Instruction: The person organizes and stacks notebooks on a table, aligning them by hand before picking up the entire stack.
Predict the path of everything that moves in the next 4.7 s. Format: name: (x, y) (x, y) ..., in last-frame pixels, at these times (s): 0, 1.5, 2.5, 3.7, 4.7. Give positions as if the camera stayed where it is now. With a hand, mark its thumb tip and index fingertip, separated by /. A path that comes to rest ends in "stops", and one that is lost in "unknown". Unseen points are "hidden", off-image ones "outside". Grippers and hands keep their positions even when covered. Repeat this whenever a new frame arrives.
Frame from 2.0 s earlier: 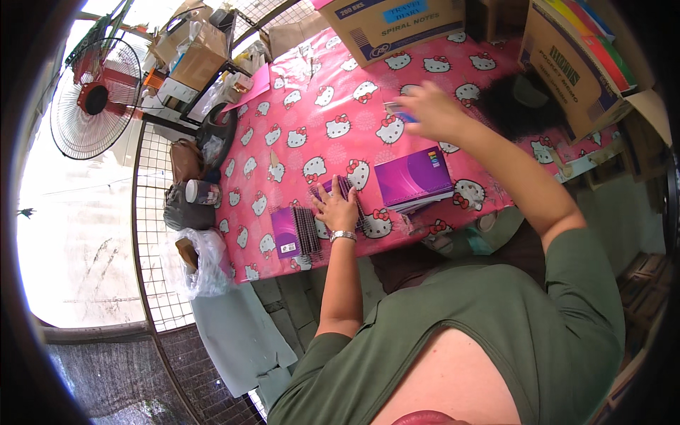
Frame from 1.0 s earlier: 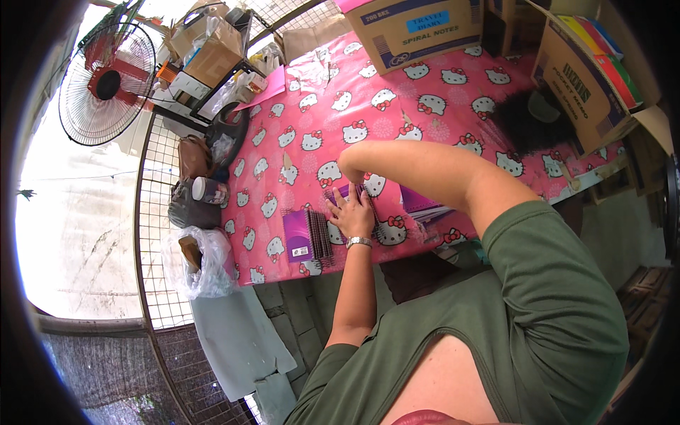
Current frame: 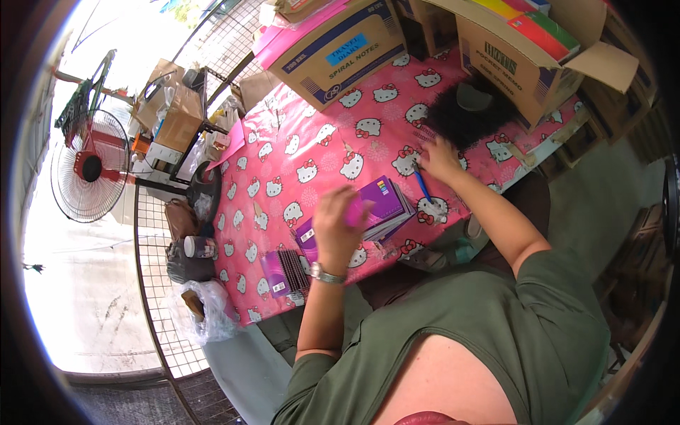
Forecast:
gray-green rubber pad: (473, 97) (473, 97) (394, 186) (364, 187) (465, 107)
purple notebook: (356, 212) (379, 202) (375, 211) (368, 211) (365, 198)
black spiral coil: (424, 135) hidden (395, 200) (388, 196) (366, 178)
left hand: (359, 205)/(348, 192) (374, 205)/(369, 191) (376, 207)/(362, 196) (362, 208)/(348, 196) (345, 203)/(345, 204)
right hand: (421, 158)/(428, 143) (391, 200)/(382, 177) (409, 192)/(372, 187) (380, 192)/(349, 190) (421, 197)/(422, 171)

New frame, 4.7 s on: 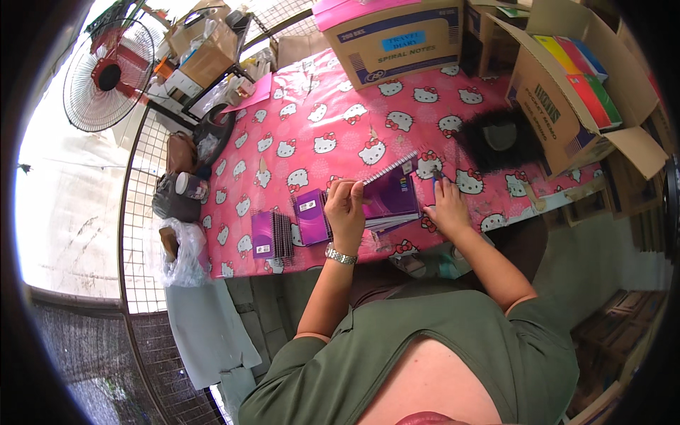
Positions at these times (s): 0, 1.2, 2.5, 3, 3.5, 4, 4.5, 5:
blue-handled pliers: (439, 181) (400, 229) (454, 210) stops
gray-green rubber pad: (499, 136) (499, 136) (499, 136) (499, 136) (499, 136) (499, 136) (416, 190) (415, 193)
purple notebook: (387, 186) (383, 180) (401, 203) stops
purple notebook: (311, 214) (311, 214) (376, 195) (379, 192) (380, 190) (376, 192) (389, 207) (386, 210)
black spiral coil: hidden hidden (460, 153) hidden hidden hidden (415, 207) (419, 212)
left hand: (361, 185)/(360, 186) (361, 200)/(361, 187) (391, 208)/(398, 195) (392, 198)/(393, 187) (393, 191)/(392, 180) (395, 198)/(392, 186) (393, 207)/(385, 193) (391, 213)/(386, 195)
right hand: (429, 204)/(438, 180) (397, 231)/(387, 214) (442, 178)/(429, 163) (413, 193)/(408, 187) (416, 191)/(406, 174) (427, 157)/(434, 141) (418, 189)/(397, 171) (415, 213)/(394, 196)

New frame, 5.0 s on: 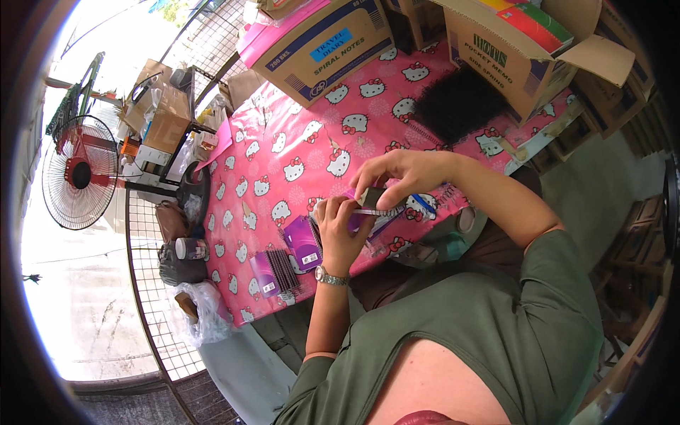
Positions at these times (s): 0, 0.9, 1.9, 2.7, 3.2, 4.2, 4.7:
blue-handled pliers: (422, 201) (422, 201) (422, 201) (422, 201) (422, 201) (375, 216) (354, 225)
gray-green rubber pad: (372, 198) (376, 197) (375, 120) (451, 103) stops
purple notebook: (359, 219) (357, 216) (358, 197) (342, 198) (335, 202) (357, 185) (359, 181)
black spiral coil: (388, 211) (379, 207) (366, 186) (342, 193) (334, 200) (351, 169) (351, 171)
left hand: (369, 218)/(357, 204) (367, 213)/(351, 199) (344, 199)/(334, 193) (341, 201)/(335, 201) (340, 205)/(322, 199) (335, 198)/(330, 195) (336, 204)/(334, 199)
right hand: (382, 215)/(360, 204) (367, 205)/(359, 196) (378, 133)/(377, 116) (352, 186)/(348, 180) (352, 201)/(347, 193) (393, 230)/(383, 192) (372, 235)/(357, 202)

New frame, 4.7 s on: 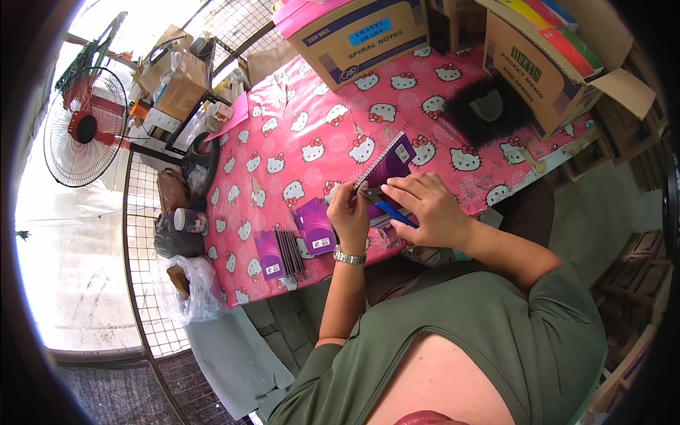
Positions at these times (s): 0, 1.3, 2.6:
blue-handled pliers: (389, 208) hidden (454, 205)
purple notebook: (385, 169) (390, 193) (390, 193)
purple notebook: (316, 226) (316, 226) (350, 174)
black spiral coil: (380, 157) (385, 174) (385, 174)
left hand: (358, 189)/(357, 184) (367, 169)/(365, 161) (326, 163)/(331, 154)
right hand: (398, 223)/(389, 187) (427, 219)/(407, 154) (400, 193)/(401, 137)

